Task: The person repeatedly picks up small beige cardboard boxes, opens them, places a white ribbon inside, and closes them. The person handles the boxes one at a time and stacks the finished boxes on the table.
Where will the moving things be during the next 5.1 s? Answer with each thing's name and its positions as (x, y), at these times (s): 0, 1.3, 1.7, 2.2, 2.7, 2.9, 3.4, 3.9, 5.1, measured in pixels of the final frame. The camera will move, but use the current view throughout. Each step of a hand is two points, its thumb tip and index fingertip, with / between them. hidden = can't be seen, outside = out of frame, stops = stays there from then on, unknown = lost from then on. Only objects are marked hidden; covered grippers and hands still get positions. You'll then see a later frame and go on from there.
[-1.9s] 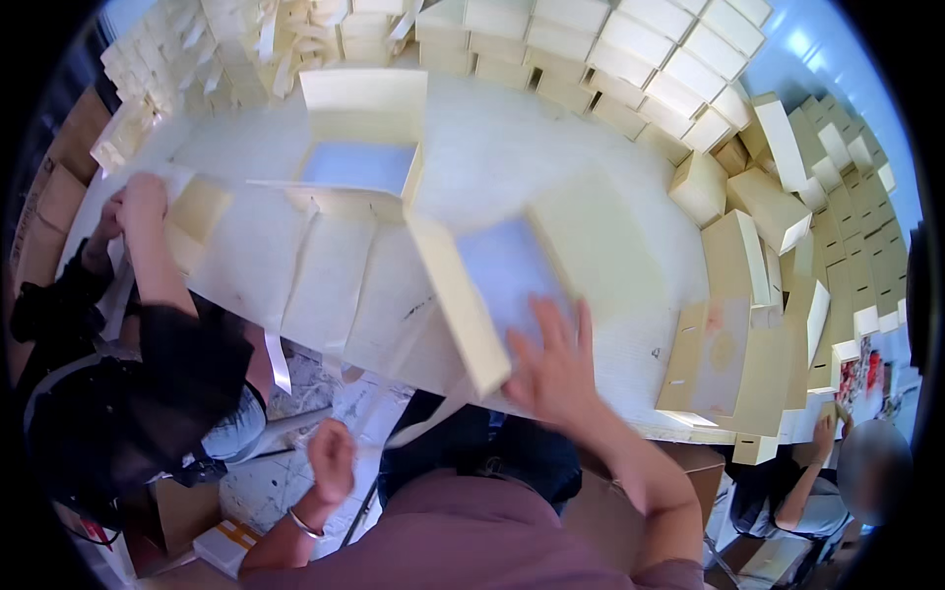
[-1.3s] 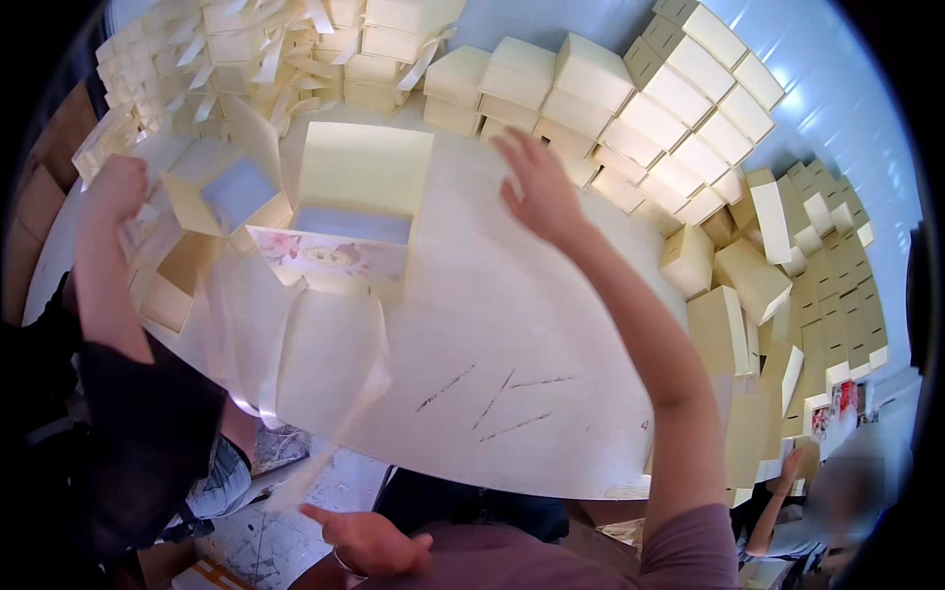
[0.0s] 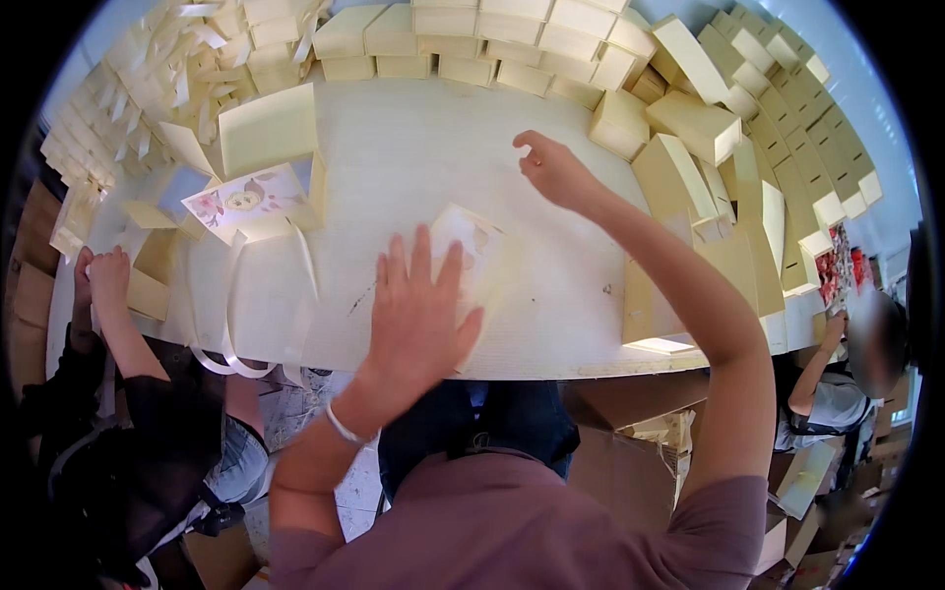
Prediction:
beige cardboard gift box: (470, 265) (430, 291) (450, 296) (455, 297) (434, 313) (443, 310) (445, 317) (471, 385) (501, 334)
left hand: (465, 310)/(456, 250) (371, 287)/(386, 279) (383, 296)/(399, 287) (386, 299)/(404, 286) (389, 255)/(404, 257) (404, 246)/(415, 248) (401, 258)/(412, 258) (439, 321)/(441, 323) (422, 256)/(421, 269)
right hand: (522, 161)/(517, 146) (422, 239)/(447, 220) (401, 233)/(446, 227) (408, 226)/(460, 232) (415, 231)/(451, 236) (433, 219)/(464, 245) (438, 234)/(473, 245) (452, 304)/(477, 311) (623, 249)/(608, 234)

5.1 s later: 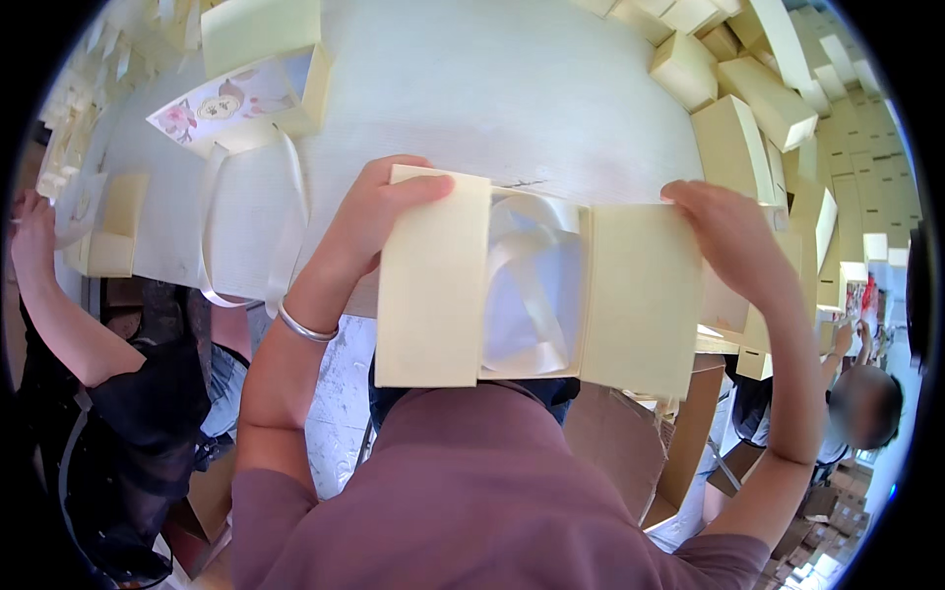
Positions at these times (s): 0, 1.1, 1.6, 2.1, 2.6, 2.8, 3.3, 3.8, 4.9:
beige cardboard gift box: (532, 288) (569, 258) (573, 225) (534, 231) (515, 215) (516, 218) (503, 223) stops
white satin ribbon: (527, 280) (838, 119) (842, 290) (545, 265) (551, 282) (520, 256) (513, 262) (554, 228) (506, 121)
left hand: (449, 179)/(444, 194) (509, 14)/(513, 74) (591, 259)/(590, 230) (408, 175)/(359, 107) (413, 196)/(396, 131) (413, 193)/(395, 131) (403, 197)/(400, 172) (303, 206)/(303, 203) (453, 297)/(394, 200)
right hand: (685, 219)/(671, 195) (893, 168)/(855, 85) unknown

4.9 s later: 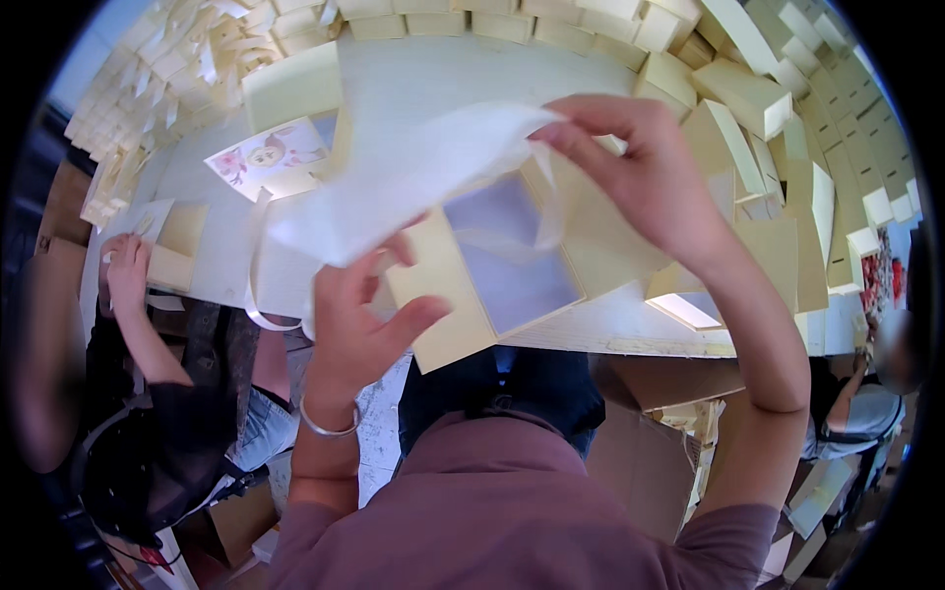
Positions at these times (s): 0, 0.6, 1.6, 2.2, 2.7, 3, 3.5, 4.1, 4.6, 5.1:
beige cardboard gift box: (509, 254) (509, 254) (485, 252) (486, 255) (492, 222) (487, 197) (405, 164) (310, 147) stops
beige cardboard gift box: hidden hidden hidden hidden hidden hidden outside outside outside (530, 202)
white satin ribbon: (458, 147) (463, 225) (497, 244) (514, 245) (475, 247) (351, 299) (344, 317) (289, 282) stops
left hand: (439, 287)/(395, 220) (423, 221)/(437, 208) (410, 333)/(409, 312) (412, 323)/(426, 307) (332, 262)/(345, 246) (266, 306)/(270, 302) (290, 379)/(295, 385) (458, 337)/(457, 324) (457, 295)/(454, 284) (479, 258)/(447, 198)
right hand: (557, 134)/(552, 131) (548, 207)/(505, 141) (530, 312)/(525, 310) (498, 311)/(493, 307) (484, 361)/(485, 311) (469, 310)/(477, 256) (429, 217)/(448, 187) (432, 4)/outside outside (576, 156)/(572, 165)

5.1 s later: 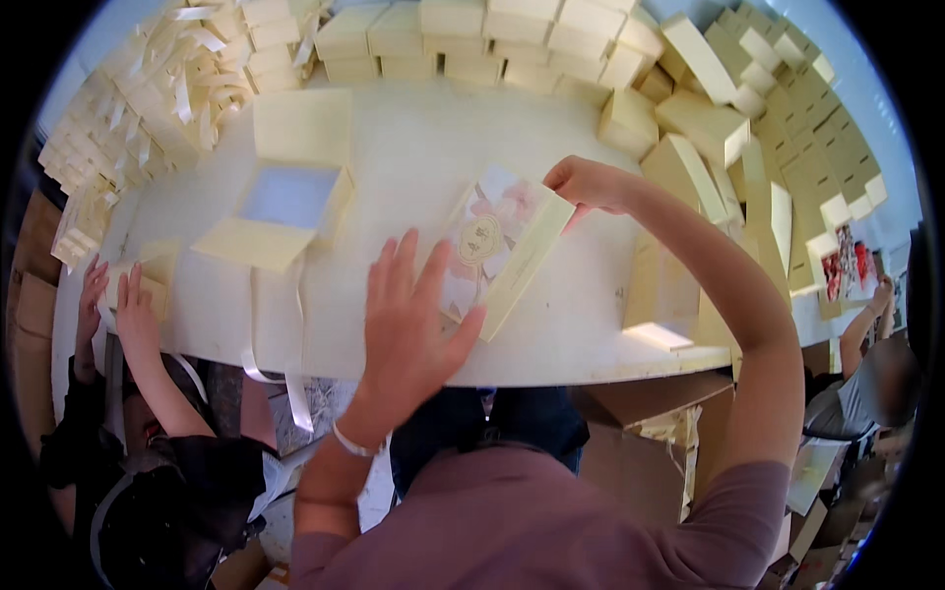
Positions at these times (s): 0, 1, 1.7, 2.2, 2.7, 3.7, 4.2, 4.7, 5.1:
beige cardboard gift box: (505, 248) (505, 309) (523, 294) (538, 293) (547, 299) (567, 283) (592, 278) (593, 300) (593, 300)
white satin ribbon: hidden hidden (510, 302) (556, 266) (510, 268) (458, 270) (647, 315) (602, 226) (494, 314)
left hand: (467, 309)/(434, 254) (424, 326)/(431, 303) (422, 333)/(424, 301) (439, 329)/(439, 294) (439, 324)/(437, 290) (393, 290)/(412, 272) (433, 260)/(454, 256) (390, 258)/(415, 247) (426, 288)/(424, 271)
right hand: (546, 201)/(542, 209) (478, 232)/(495, 216) (554, 265)/(548, 253) (621, 182)/(605, 182) unknown

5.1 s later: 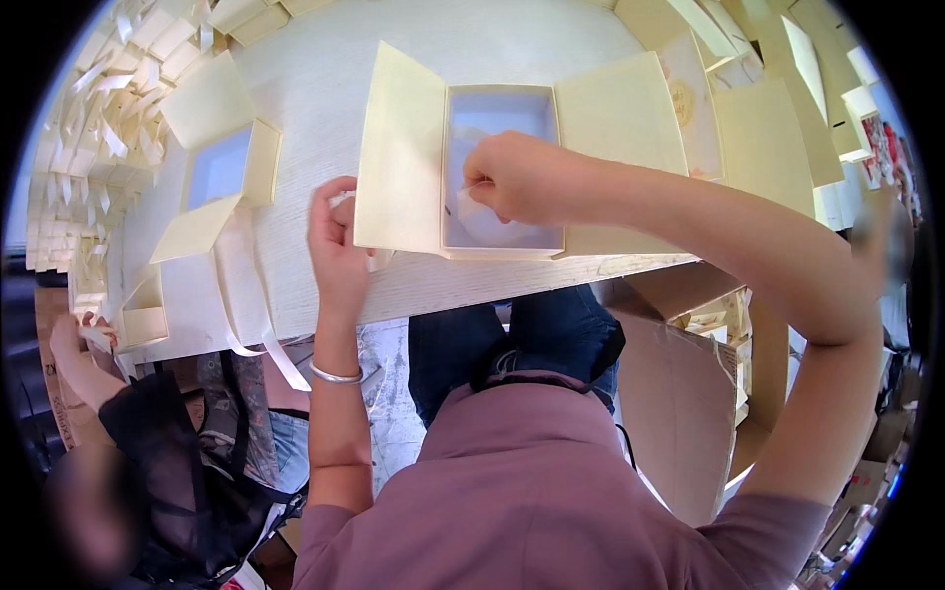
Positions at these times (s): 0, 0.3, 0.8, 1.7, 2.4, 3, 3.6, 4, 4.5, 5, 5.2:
beige cardboard gift box: (502, 170) (501, 168) (504, 175) (500, 177) (503, 173) (456, 127) (235, 142) (228, 146) stops
beige cardboard gift box: hidden hidden hidden hidden hidden hidden outside outside outside outside (474, 127)
white satin ribbon: (484, 214) (480, 190) (472, 181) (489, 161) (487, 167) (314, 252) (223, 249) stops
left hand: (367, 206)/(361, 187) (425, 240)/(422, 211) (429, 245)/(428, 220) (434, 251)/(429, 225) (433, 242)/(436, 223) (179, 350)/(176, 336) (426, 372)/(423, 365) (399, 266)/(391, 275) (395, 277)/(390, 291) (379, 266)/(369, 266) (404, 225)/(359, 181)
right hand: (488, 190)/(487, 200) (481, 193)/(477, 197) (469, 201)/(470, 200) (483, 221)/(480, 222) (476, 223)/(458, 224) (453, 239)/(468, 182) (281, 171)/(255, 128) (289, 20)/(271, 4) outside outside (497, 48)/(498, 64)

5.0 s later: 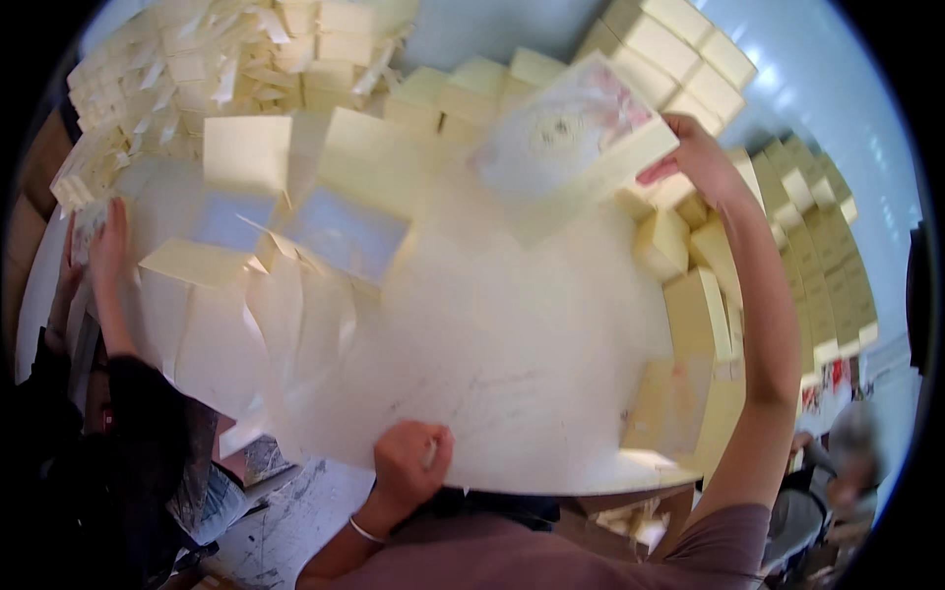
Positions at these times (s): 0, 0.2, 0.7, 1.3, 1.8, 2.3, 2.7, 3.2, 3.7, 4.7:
beige cardboard gift box: (573, 145) (560, 371) (526, 384) (526, 414) (523, 411) (547, 431) (547, 431) (547, 431) (547, 431) (479, 403)
white satin ribbon: hidden hidden hidden (532, 420) (527, 419) (527, 415) (633, 373) (747, 384) (619, 493) (535, 459)
left hand: (448, 441)/(440, 437) (510, 438)/(503, 397) (537, 402)/(537, 351) (442, 405)/(449, 382) (454, 403)/(458, 378) (578, 432)/(591, 371) (604, 386)/(596, 358) (572, 309)/(581, 342) (582, 451)/(616, 410) (443, 401)/(438, 372)
right hand: (648, 144)/(631, 148) (607, 324)/(596, 330) (571, 294)/(552, 292) (572, 303)/(559, 302) (574, 401)/(556, 388) (568, 435)/(556, 432) (671, 357)/(647, 355) (806, 393)/(787, 326) (614, 450)/(596, 423) (517, 378)/(503, 376)

